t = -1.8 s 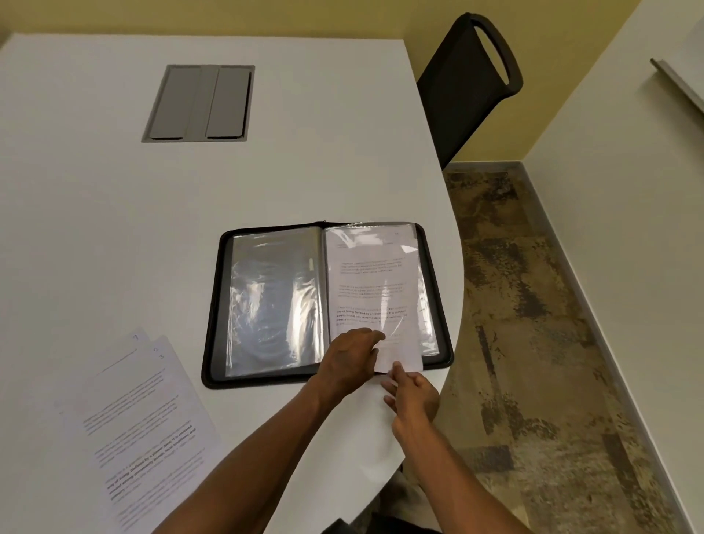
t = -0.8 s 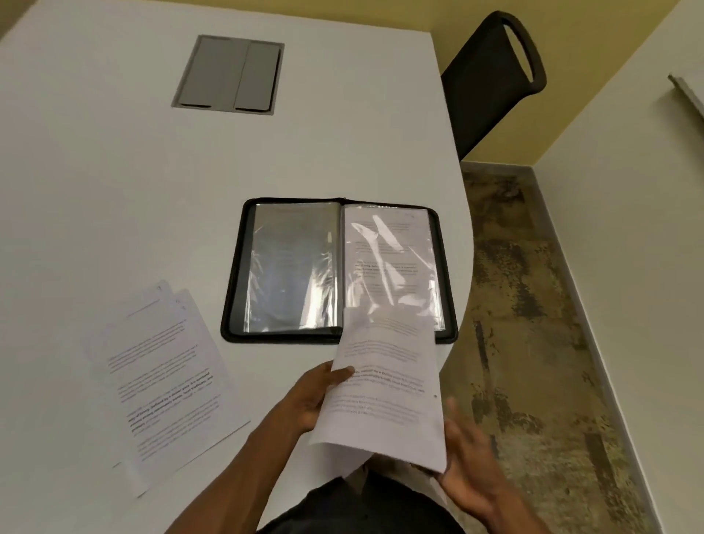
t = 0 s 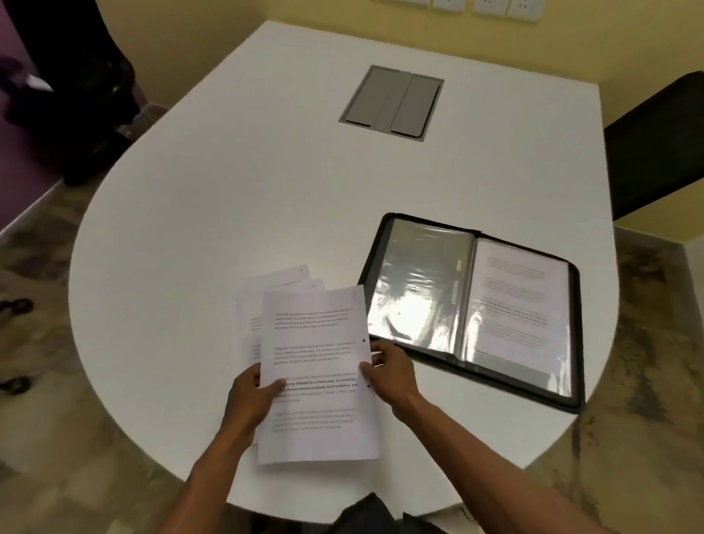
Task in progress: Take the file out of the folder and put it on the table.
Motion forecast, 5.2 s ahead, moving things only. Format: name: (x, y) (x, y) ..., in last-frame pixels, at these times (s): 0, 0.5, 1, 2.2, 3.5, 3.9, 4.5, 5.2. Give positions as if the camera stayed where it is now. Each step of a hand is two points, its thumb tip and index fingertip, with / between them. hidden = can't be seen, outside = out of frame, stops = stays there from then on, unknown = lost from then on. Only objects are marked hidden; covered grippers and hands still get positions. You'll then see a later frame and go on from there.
printed paper sheet: (317, 372) (295, 368) (293, 368) (295, 362) stops
clear plastic sleeve: (518, 314) (518, 314) (518, 314) (517, 314) (420, 284) stops
left hand: (282, 382)/(279, 368) (259, 377)/(254, 365) (261, 382)/(243, 359) (464, 368)/(462, 340) (502, 359)/(500, 331) (516, 354)/(519, 354) (520, 351)/(522, 351) (516, 350)/(521, 344)
right hand: (362, 366)/(360, 353) (338, 356)/(339, 350) (331, 354)/(340, 340) (518, 375)/(538, 364) (541, 358)/(545, 349) (563, 367)/(581, 348) (516, 372)/(525, 345) (527, 368)/(516, 343)

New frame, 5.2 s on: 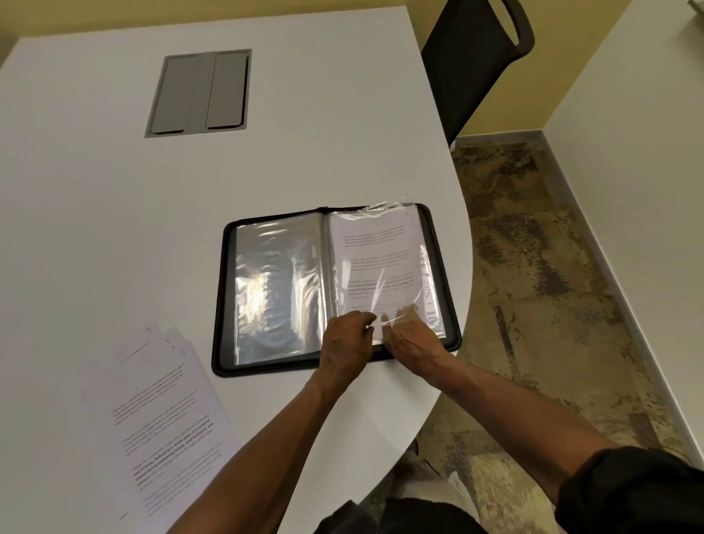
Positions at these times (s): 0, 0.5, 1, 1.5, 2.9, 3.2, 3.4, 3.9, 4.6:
printed paper sheet: (378, 275) (379, 297) (388, 333) (384, 389) (174, 459) (174, 452) (174, 451) (168, 443) (168, 443)
left hand: (369, 326)/(373, 317) (358, 360)/(350, 341) (358, 367)/(340, 355) (334, 423)/(332, 402) (140, 506)/(131, 480) (149, 501)/(133, 479) (157, 502)/(137, 480) (159, 488)/(140, 471) (309, 396)/(300, 368)
right hand: (396, 331)/(380, 311) (412, 357)/(415, 362) (417, 397)/(413, 399) (418, 404)/(427, 399) (220, 460)/(217, 442) (208, 453)/(227, 417) (201, 464)/(221, 422) (242, 421)/(256, 392) (389, 350)/(408, 323)

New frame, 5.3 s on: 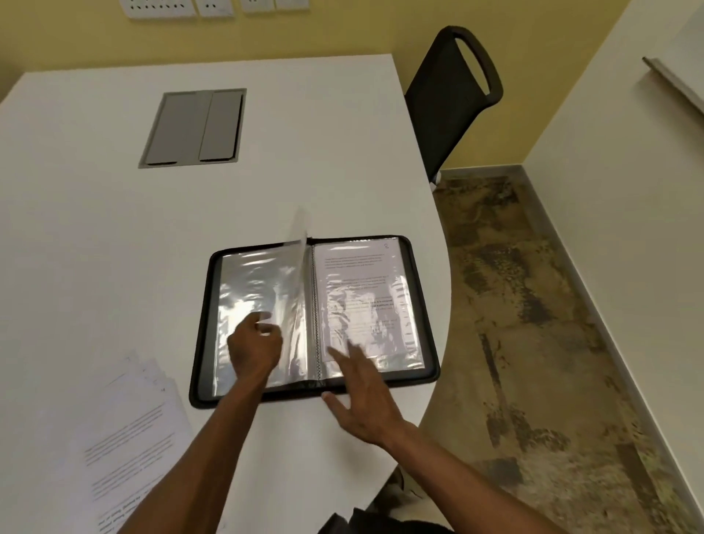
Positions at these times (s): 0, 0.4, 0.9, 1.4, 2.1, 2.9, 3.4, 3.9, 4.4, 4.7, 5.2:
printed paper sheet: (364, 299) (364, 299) (364, 299) (358, 297) (363, 319) (371, 381) (364, 431) (339, 507) (151, 505) (137, 486) (138, 486)
clear plastic sleeve: (288, 297) (263, 314) (261, 322) stops
clear plastic sleeve: (366, 305) (366, 305) (362, 303) (359, 303) (363, 306) (368, 319) stops
left hand: (269, 330)/(271, 317) (261, 351)/(234, 328) (355, 361)/(355, 351) (348, 358)/(350, 360) (345, 367)/(346, 354) (336, 403)/(325, 401) (312, 459)/(313, 438) outside/(273, 495) outside/(95, 516) outside/(82, 512) outside/(88, 518)
right hand: (326, 391)/(335, 345) (362, 380)/(383, 353) (365, 380)/(383, 345) (371, 395)/(365, 363) (387, 385)/(379, 373) (386, 457)/(389, 458) (385, 466)/(399, 438) outside/(369, 506) (160, 512)/(153, 487) (168, 475)/(171, 462) (184, 477)/(196, 450)

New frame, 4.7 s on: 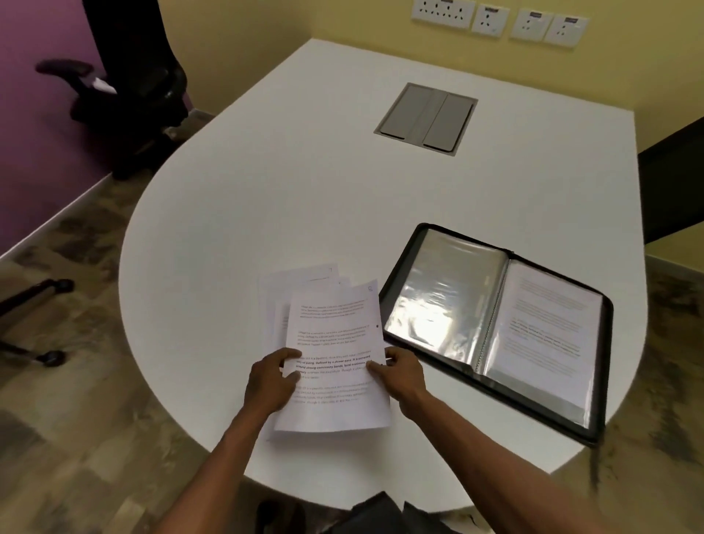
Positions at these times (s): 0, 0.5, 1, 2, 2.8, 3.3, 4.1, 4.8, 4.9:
printed paper sheet: (333, 361) (319, 364) (316, 355) stops
clear plastic sleeve: (546, 339) (546, 339) (546, 338) (453, 294) (446, 293) stops
clear plastic sleeve: hidden hidden hidden (575, 336) (575, 333) (575, 331) (565, 324) stops
left hand: (298, 373)/(300, 355) (290, 389)/(285, 363) (303, 398)/(299, 373) (464, 319)/(457, 285) (548, 401)/(546, 386) (575, 389)/(564, 373) (546, 368)/(549, 325) (540, 374)/(594, 335) (538, 371)/(587, 331)
right hand: (368, 365)/(369, 357) (362, 376)/(368, 362) (525, 387)/(544, 386) (515, 378)/(532, 355) (598, 389)/(611, 388) (606, 386)/(619, 387) (608, 394)/(626, 390) (568, 378)/(589, 365) (563, 377)/(588, 366)

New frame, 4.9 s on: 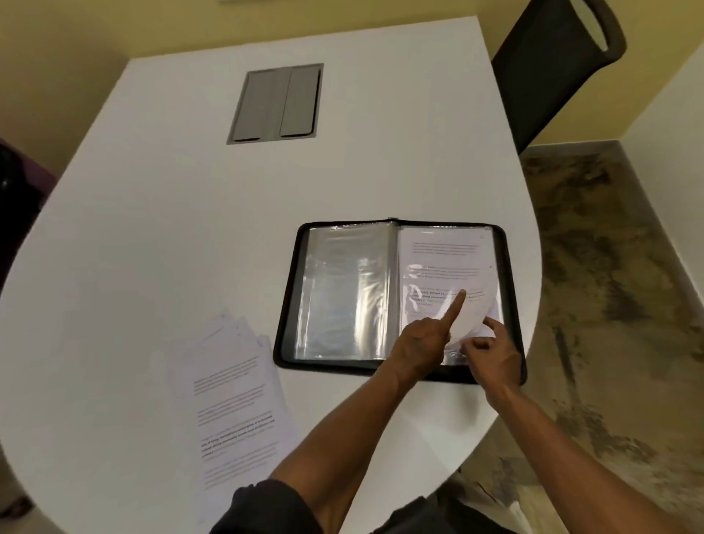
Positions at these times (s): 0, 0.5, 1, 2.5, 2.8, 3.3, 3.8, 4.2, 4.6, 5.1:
printed paper sheet: (447, 283) (450, 287) (450, 290) (448, 360) (449, 412) (425, 479) (305, 462) (244, 439) (240, 433) (241, 420)
left hand: (438, 344)/(460, 291) (443, 335)/(454, 318) (448, 328)/(456, 316) (412, 377)/(400, 362) (413, 399)/(414, 404) (416, 465)/(427, 446) (258, 462)/(243, 439) (207, 463)/(186, 442) (206, 459)/(176, 448) (276, 430)/(258, 407)
right hand: (462, 339)/(483, 317) (452, 351)/(466, 330) (452, 365)/(452, 334) (472, 444)/(471, 448) (467, 505)/(465, 505) (486, 484)/(512, 464) (320, 443)/(317, 425) (276, 420)/(277, 402) (270, 420)/(288, 395) (421, 365)/(453, 346)

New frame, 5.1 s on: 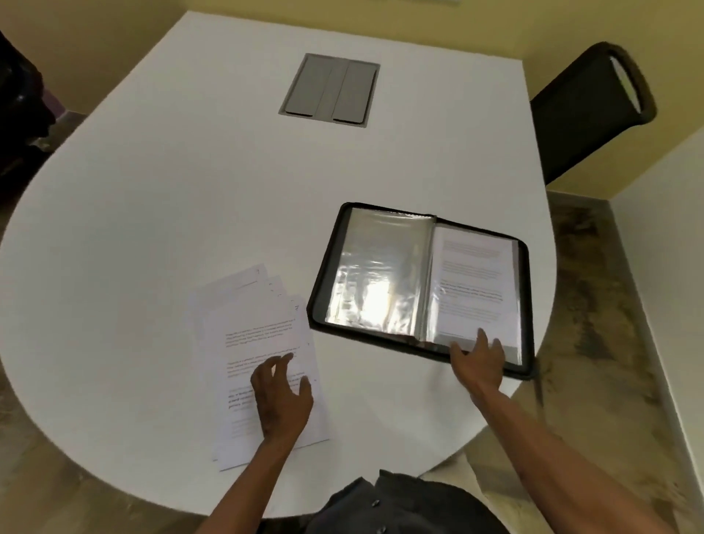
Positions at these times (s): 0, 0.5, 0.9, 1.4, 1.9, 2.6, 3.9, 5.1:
printed paper sheet: (473, 286) (473, 286) (473, 286) (473, 286) (473, 286) (473, 286) (482, 329) (445, 435)
clear plastic sleeve: (475, 293) (481, 290) (414, 255) (393, 265) (394, 268) (394, 268) (394, 268) hidden
left hand: (311, 379)/(295, 355) (458, 310)/(442, 291) (426, 274)/(412, 242) (384, 287)/(371, 258) (488, 344)/(487, 331) (481, 330)/(478, 332) (471, 343)/(470, 326) (409, 423)/(405, 397)
right hand: (452, 343)/(480, 333) (436, 329)/(452, 311) (426, 337)/(420, 311) (498, 349)/(516, 341) (532, 330)/(533, 336) (482, 369)/(487, 339) (507, 380)/(504, 386) (492, 452)/(482, 433)

